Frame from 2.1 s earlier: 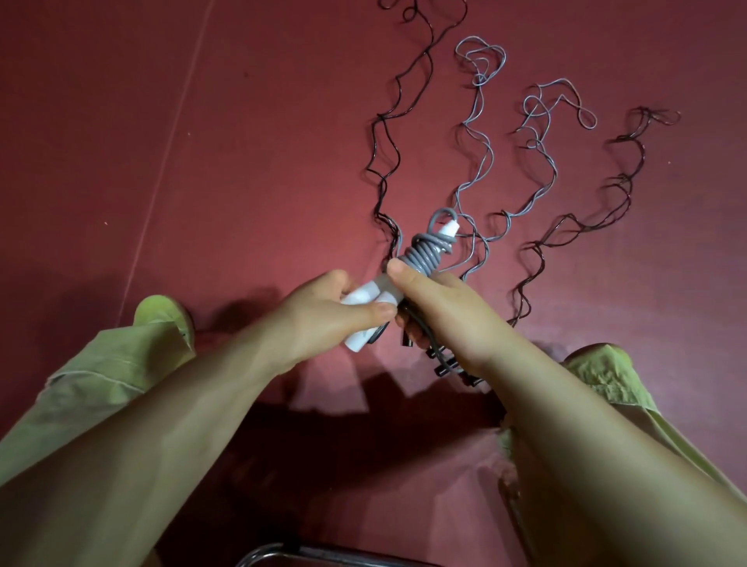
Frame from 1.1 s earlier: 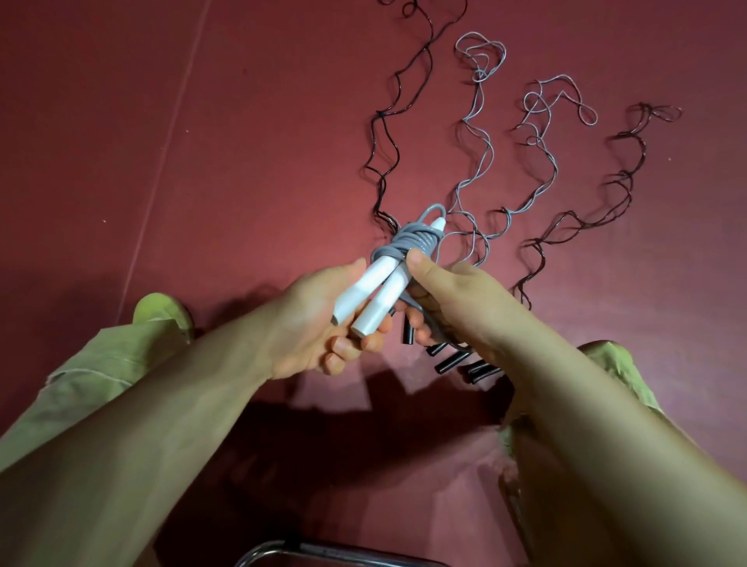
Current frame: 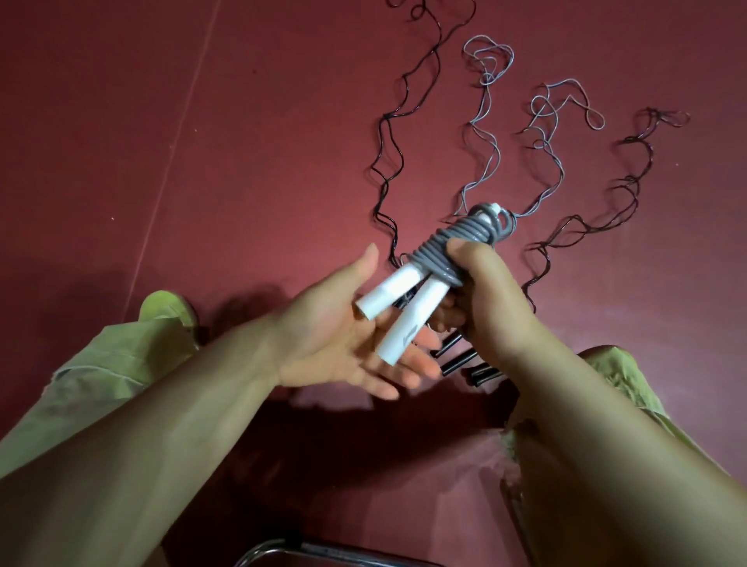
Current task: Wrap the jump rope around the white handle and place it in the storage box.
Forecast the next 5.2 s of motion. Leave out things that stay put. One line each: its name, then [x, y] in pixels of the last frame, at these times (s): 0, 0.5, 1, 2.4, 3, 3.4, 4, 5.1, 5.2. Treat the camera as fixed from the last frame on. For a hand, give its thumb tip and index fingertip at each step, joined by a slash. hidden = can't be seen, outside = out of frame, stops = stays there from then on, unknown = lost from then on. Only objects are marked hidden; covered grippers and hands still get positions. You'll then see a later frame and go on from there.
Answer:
gray jump rope with white handles: [434, 260] [431, 252] [447, 251] [453, 282] [442, 287] [475, 275] [455, 280] [460, 293] [470, 295]
left hand: [381, 252]/[437, 354] [391, 255]/[422, 331] [413, 253]/[423, 313] [425, 285]/[439, 344] [423, 299]/[400, 303] [440, 318]/[430, 324] [418, 279]/[441, 340] [465, 337]/[462, 370] [441, 289]/[487, 358]
right hand: [441, 249]/[436, 279] [431, 240]/[417, 299] [461, 247]/[455, 328] [458, 268]/[448, 333] [449, 267]/[423, 328] [481, 268]/[488, 301] [462, 265]/[460, 336] [461, 305]/[458, 330] [467, 307]/[468, 340]

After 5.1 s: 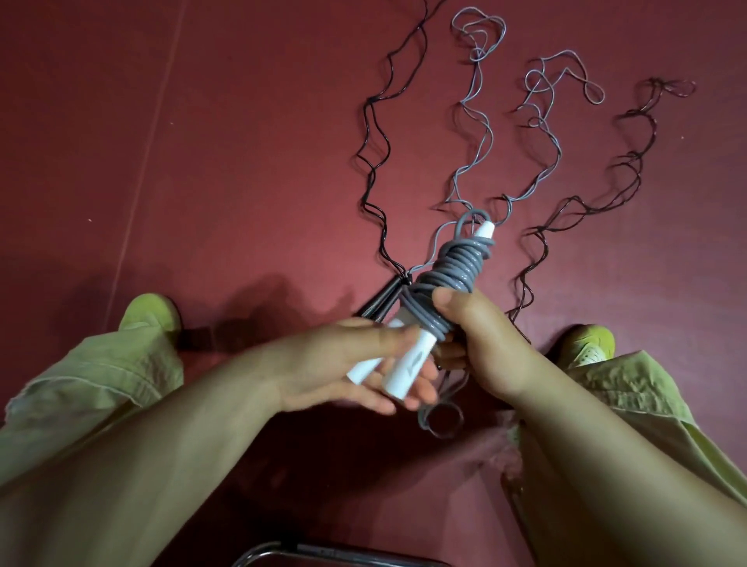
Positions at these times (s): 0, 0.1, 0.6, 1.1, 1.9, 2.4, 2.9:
gray jump rope with white handles: [434, 290] [443, 293] [410, 288] [406, 282] [424, 298] [422, 285] [414, 283]
left hand: [437, 341]/[438, 375] [414, 286]/[466, 362] [385, 280]/[401, 352] [380, 280]/[393, 337] [428, 333]/[425, 358] [389, 265]/[412, 336] [377, 271]/[387, 314]
right hand: [434, 304]/[435, 330] [438, 307]/[443, 343] [408, 287]/[425, 329] [408, 289]/[445, 328] [446, 286]/[446, 310] [458, 265]/[428, 310] [433, 270]/[415, 310]

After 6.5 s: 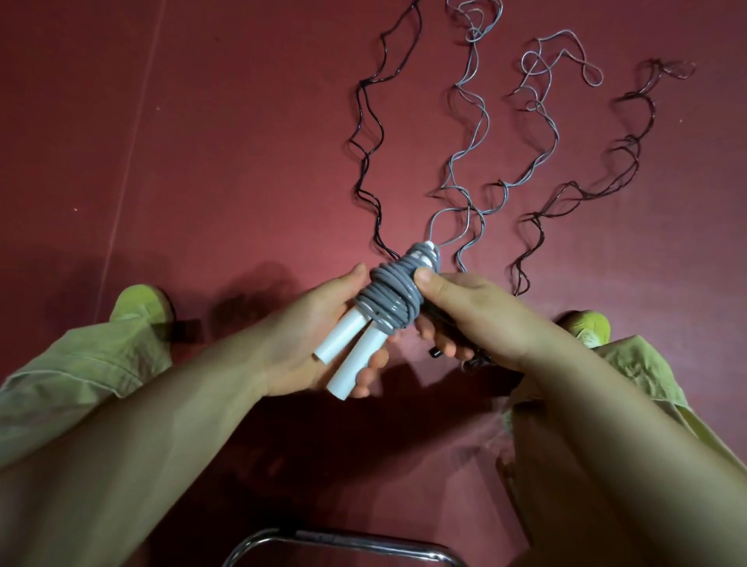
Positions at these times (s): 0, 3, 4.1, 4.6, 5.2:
gray jump rope with white handles: [390, 298] [387, 300] [373, 312] [347, 276] [352, 272]
left hand: [378, 264]/[411, 340] [385, 288]/[391, 338] [389, 338]/[394, 278] [372, 296]/[364, 251] [371, 294]/[372, 253]
right hand: [404, 269]/[415, 318] [403, 265]/[412, 309] [400, 273]/[395, 341] [413, 283]/[418, 294] [437, 269]/[402, 256]

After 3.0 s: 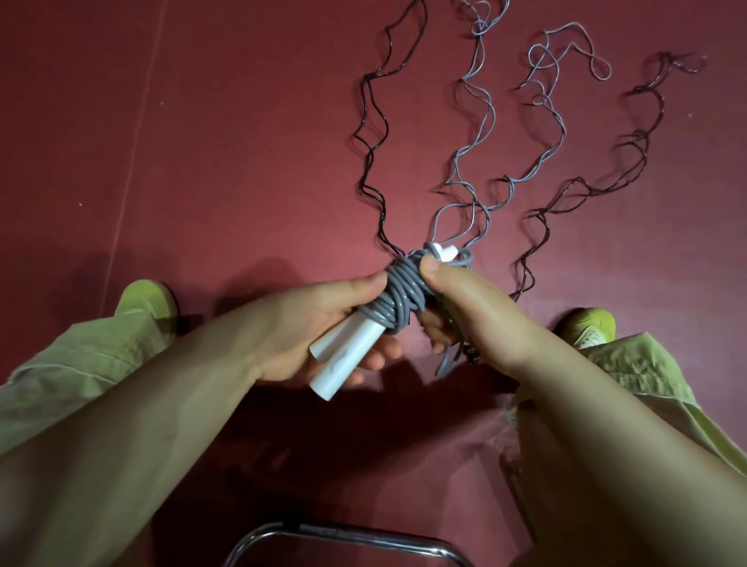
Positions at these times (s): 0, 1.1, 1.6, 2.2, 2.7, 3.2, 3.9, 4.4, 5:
gray jump rope with white handles: [394, 296] [380, 307] [354, 272] [359, 266] [369, 285] [373, 283] [373, 283] [381, 292] [384, 307]
left hand: [392, 284]/[397, 334] [396, 333]/[401, 274] [379, 292]/[371, 246] [378, 289]/[379, 248] [385, 303]/[380, 260] [396, 303]/[392, 260] [388, 305]/[381, 250] [389, 321]/[393, 263] [390, 337]/[400, 274]
right hand: [411, 260]/[420, 305] [407, 268]/[401, 336] [420, 279]/[425, 289] [446, 264]/[411, 251] [435, 251]/[430, 253] [425, 261]/[439, 266] [427, 263]/[439, 257] [423, 271]/[425, 277] [434, 291]/[417, 307]

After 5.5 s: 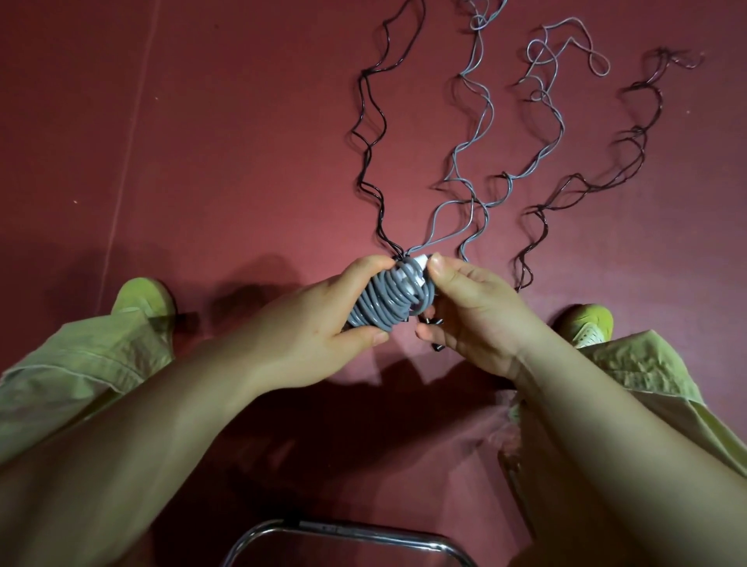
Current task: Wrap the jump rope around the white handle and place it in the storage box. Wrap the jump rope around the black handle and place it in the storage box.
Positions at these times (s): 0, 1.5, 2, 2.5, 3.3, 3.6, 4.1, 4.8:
gray jump rope with white handles: [389, 297] outside outside [655, 505] outside hidden hidden hidden
black jump rope with thick black handles: [369, 150] [369, 150] [369, 150] [369, 150] [369, 150] [369, 150] [386, 270] [377, 277]
left hand: [389, 330]/[405, 263] outside outside [684, 504]/[627, 475] outside/[746, 306] [453, 247]/[447, 237] [324, 286]/[320, 288] [351, 278]/[331, 258]
right hand: [425, 261]/[399, 276] outside/[741, 306] outside [656, 489]/[661, 502] outside [548, 250]/[543, 258] [384, 256]/[389, 260] [363, 247]/[368, 269]

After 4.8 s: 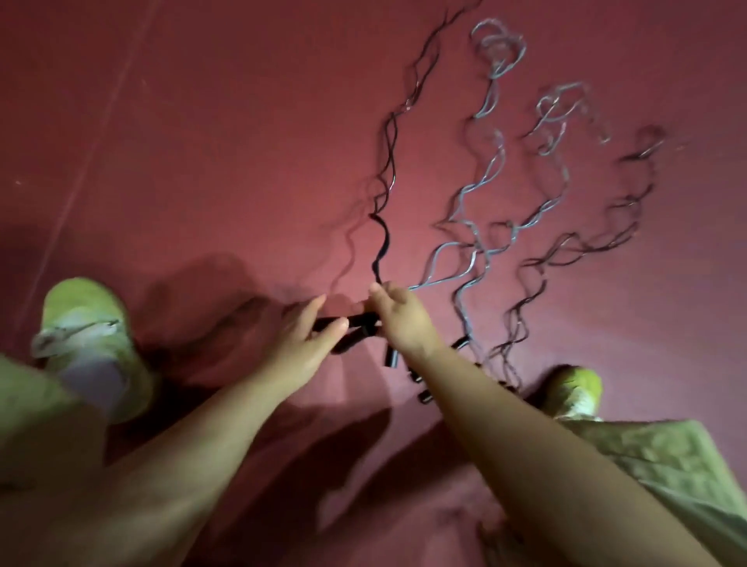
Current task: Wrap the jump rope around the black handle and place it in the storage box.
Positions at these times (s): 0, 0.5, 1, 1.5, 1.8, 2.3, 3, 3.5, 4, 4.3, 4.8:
black jump rope with thick black handles: [369, 316] [377, 323] [366, 361] [355, 390] [330, 352] [316, 326] [351, 394] [330, 376] [324, 375] [331, 370] [351, 365]
left hand: [349, 321]/[326, 293] [349, 403]/[338, 400] outside outside/[449, 549] unknown
right hand: [365, 286]/[367, 312] [388, 280]/[382, 316] [446, 364]/[444, 407] [461, 356]/[443, 422] [425, 322]/[401, 375] [378, 417]/[384, 407] [369, 348]/[399, 420] [405, 351]/[372, 409] [387, 355]/[382, 400] [398, 334]/[400, 396] [413, 416]/[429, 421]

